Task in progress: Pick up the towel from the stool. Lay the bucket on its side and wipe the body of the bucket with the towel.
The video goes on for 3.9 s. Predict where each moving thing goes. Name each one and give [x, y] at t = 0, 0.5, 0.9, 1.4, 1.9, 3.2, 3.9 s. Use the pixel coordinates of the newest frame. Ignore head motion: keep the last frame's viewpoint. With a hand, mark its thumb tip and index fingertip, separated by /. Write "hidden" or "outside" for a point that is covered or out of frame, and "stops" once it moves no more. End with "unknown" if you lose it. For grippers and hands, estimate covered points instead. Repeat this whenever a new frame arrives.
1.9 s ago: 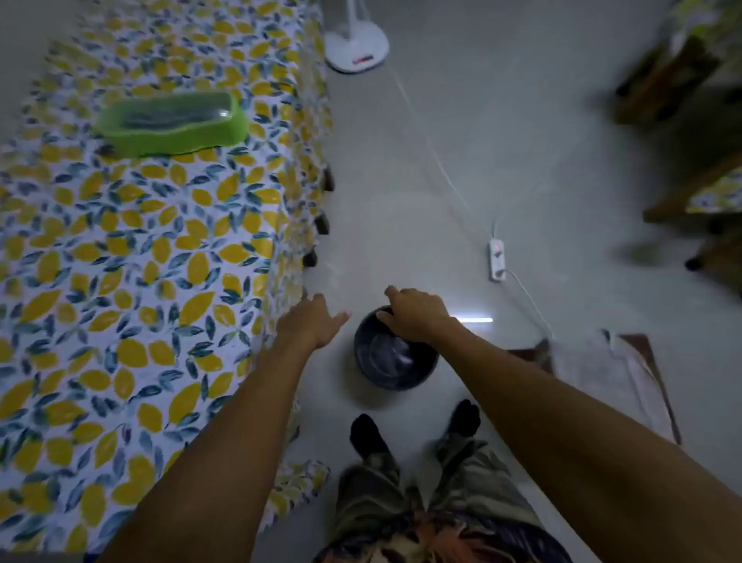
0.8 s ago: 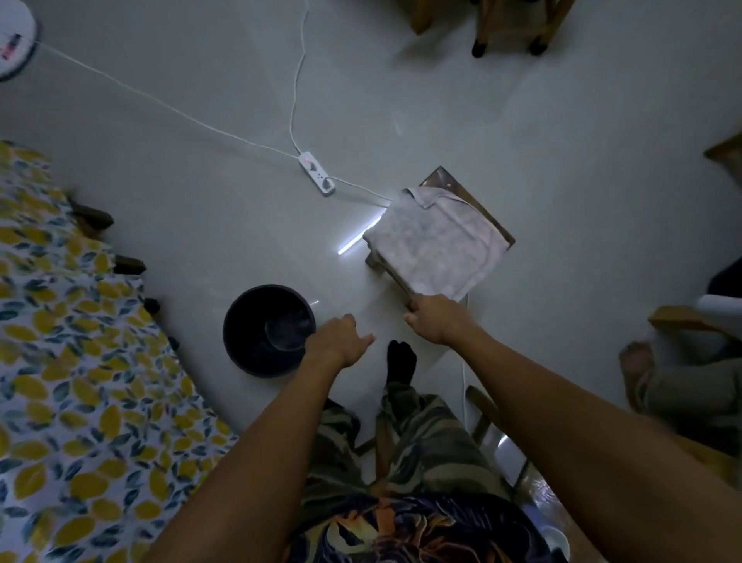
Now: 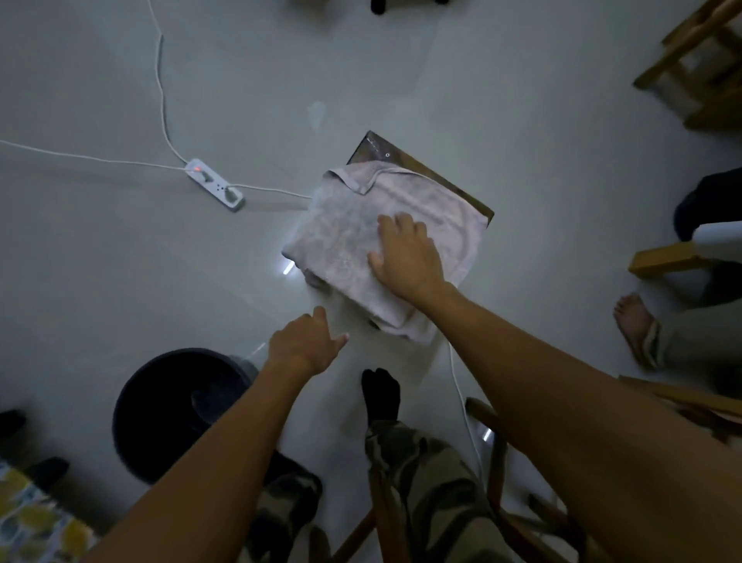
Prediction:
pale pink towel: [383, 241] [377, 263] [346, 392] [287, 515] [278, 426] [252, 416] [197, 410]
black plastic bucket: [185, 414] [185, 414] [185, 414] [185, 414] [185, 414] [235, 395] [231, 390]
left hand: [347, 332]/[319, 317] [314, 371]/[289, 355] [272, 468]/[241, 456] [244, 531]/[203, 508] [260, 433]/[248, 424] [189, 418]/[162, 397] [226, 427]/[168, 385]
right hand: [370, 252]/[384, 222] [367, 282]/[371, 257] [342, 357]/[339, 340] [266, 461]/[270, 438] [271, 394]/[277, 376] [268, 385]/[266, 385] [209, 430]/[205, 420]

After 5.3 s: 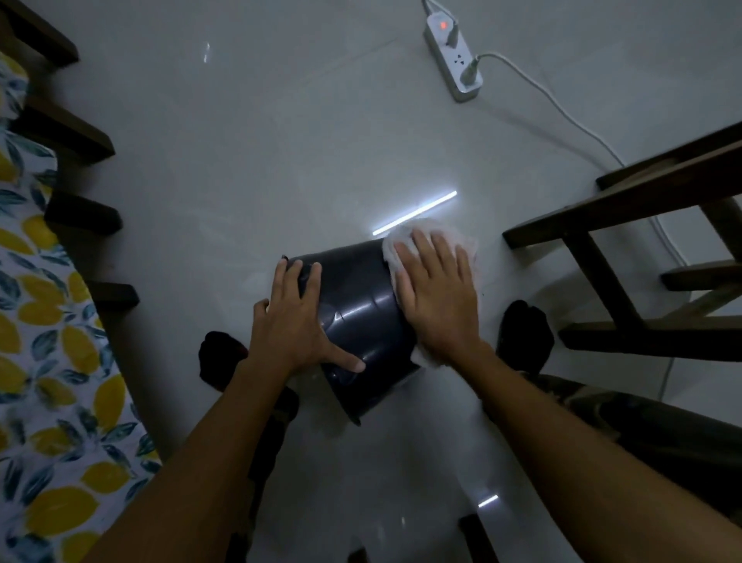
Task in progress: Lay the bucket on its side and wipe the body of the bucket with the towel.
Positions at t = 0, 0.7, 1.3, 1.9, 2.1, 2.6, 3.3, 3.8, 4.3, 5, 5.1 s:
pale pink towel: [429, 284] [448, 311] [464, 332] [463, 275] [474, 302] [406, 305] [453, 281] [433, 263] [409, 273] [436, 267] [442, 268]
black plastic bucket: [365, 319] [383, 336] [392, 350] [376, 255] [385, 273] [398, 309] [388, 315] [385, 319] [390, 328] [389, 317] [388, 315]
left hand: [368, 364]/[317, 260] [372, 390]/[335, 271] [375, 412]/[340, 286] [348, 383]/[339, 300] [373, 428]/[356, 357] [400, 358]/[334, 277] [399, 375]/[333, 273] [397, 377]/[334, 274] [405, 391]/[338, 289] [399, 378]/[334, 277] [400, 375]/[331, 273]
right hand: [403, 273]/[405, 242] [419, 291]/[425, 264] [455, 288]/[468, 284] [488, 256]/[481, 263] [502, 278]/[495, 279] [378, 363]/[373, 324] [431, 311]/[437, 279] [412, 246]/[414, 235] [384, 236]/[382, 249] [442, 213]/[439, 231] [458, 216]/[460, 234]

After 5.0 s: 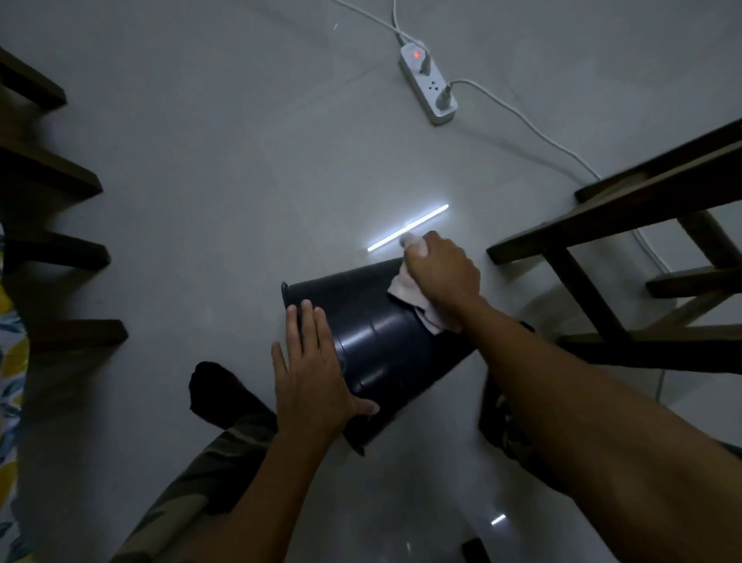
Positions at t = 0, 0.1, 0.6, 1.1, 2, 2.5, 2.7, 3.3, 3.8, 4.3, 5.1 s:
pale pink towel: [417, 290] [424, 290] [413, 282] [457, 372] [432, 364] [436, 367] [391, 363] [446, 373] [442, 352] [369, 330] [400, 359]
black plastic bucket: [373, 342] [373, 340] [343, 290] [365, 359] [370, 393] [378, 401] [379, 392] [375, 396] [364, 325] [376, 361] [375, 364]
left hand: [384, 406]/[314, 307] [385, 403]/[311, 303] [347, 371]/[320, 279] [384, 444]/[318, 373] [383, 442]/[309, 342] [389, 466]/[315, 360] [384, 456]/[313, 357] [394, 465]/[324, 359] [392, 428]/[317, 368] [378, 408]/[307, 335] [384, 416]/[309, 345]
right hand: [419, 237]/[418, 254] [436, 240]/[440, 255] [442, 229]/[442, 241] [486, 356]/[493, 347] [407, 365]/[422, 324] [423, 315]/[425, 322] [362, 404]/[357, 362] [464, 319]/[454, 325] [469, 319]/[465, 319] [345, 375]/[345, 327] [368, 425]/[370, 375]

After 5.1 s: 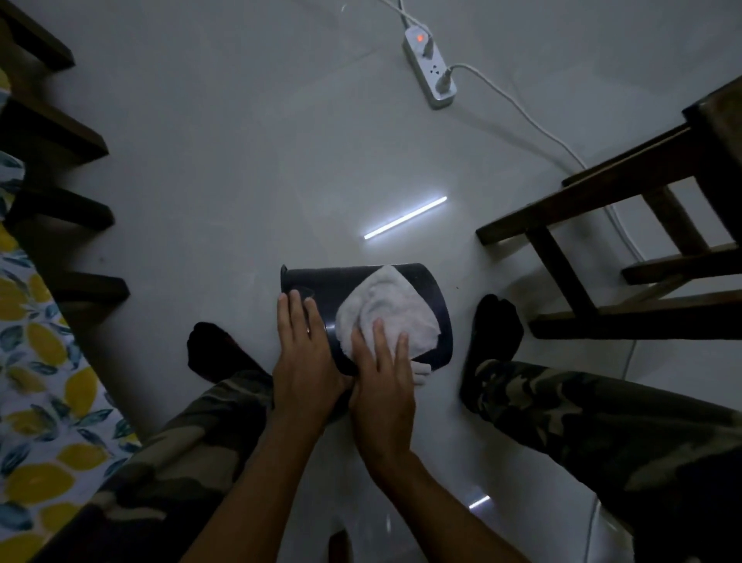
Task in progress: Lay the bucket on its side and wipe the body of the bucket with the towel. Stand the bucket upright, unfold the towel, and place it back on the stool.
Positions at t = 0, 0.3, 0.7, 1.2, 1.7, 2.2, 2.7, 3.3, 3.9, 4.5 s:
pale pink towel: [387, 318] [359, 314] [375, 335] [409, 361] [413, 368] [489, 501] hidden hidden hidden hidden
black plastic bucket: [364, 327] [359, 313] [307, 280] [307, 292] [318, 280] stops
left hand: [370, 367]/[304, 300] [361, 354]/[280, 303] [363, 302]/[350, 284] [379, 360]/[379, 338] [389, 306]/[405, 334] [444, 399]/[456, 381] unknown
right hand: [354, 375]/[359, 332] [357, 354]/[350, 329] [384, 319]/[375, 302] [422, 334]/[415, 312] [418, 374]/[411, 342] outside/[544, 492] unknown

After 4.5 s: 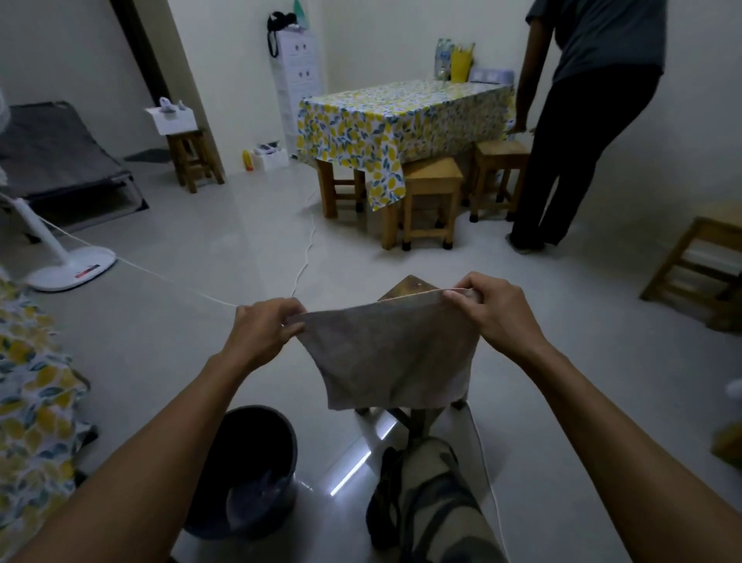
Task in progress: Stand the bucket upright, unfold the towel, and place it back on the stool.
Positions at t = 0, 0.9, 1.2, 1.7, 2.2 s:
pale pink towel: [392, 351] [406, 318] [422, 329] stops
left hand: [304, 322]/[303, 323] [361, 255]/[368, 253] [396, 264]/[400, 263] [429, 294]/[418, 271] [430, 310]/[426, 295]
right hand: [445, 290]/[449, 295] [466, 292]/[468, 298] [482, 298]/[485, 304] [459, 307]/[460, 298] [432, 319]/[443, 304]

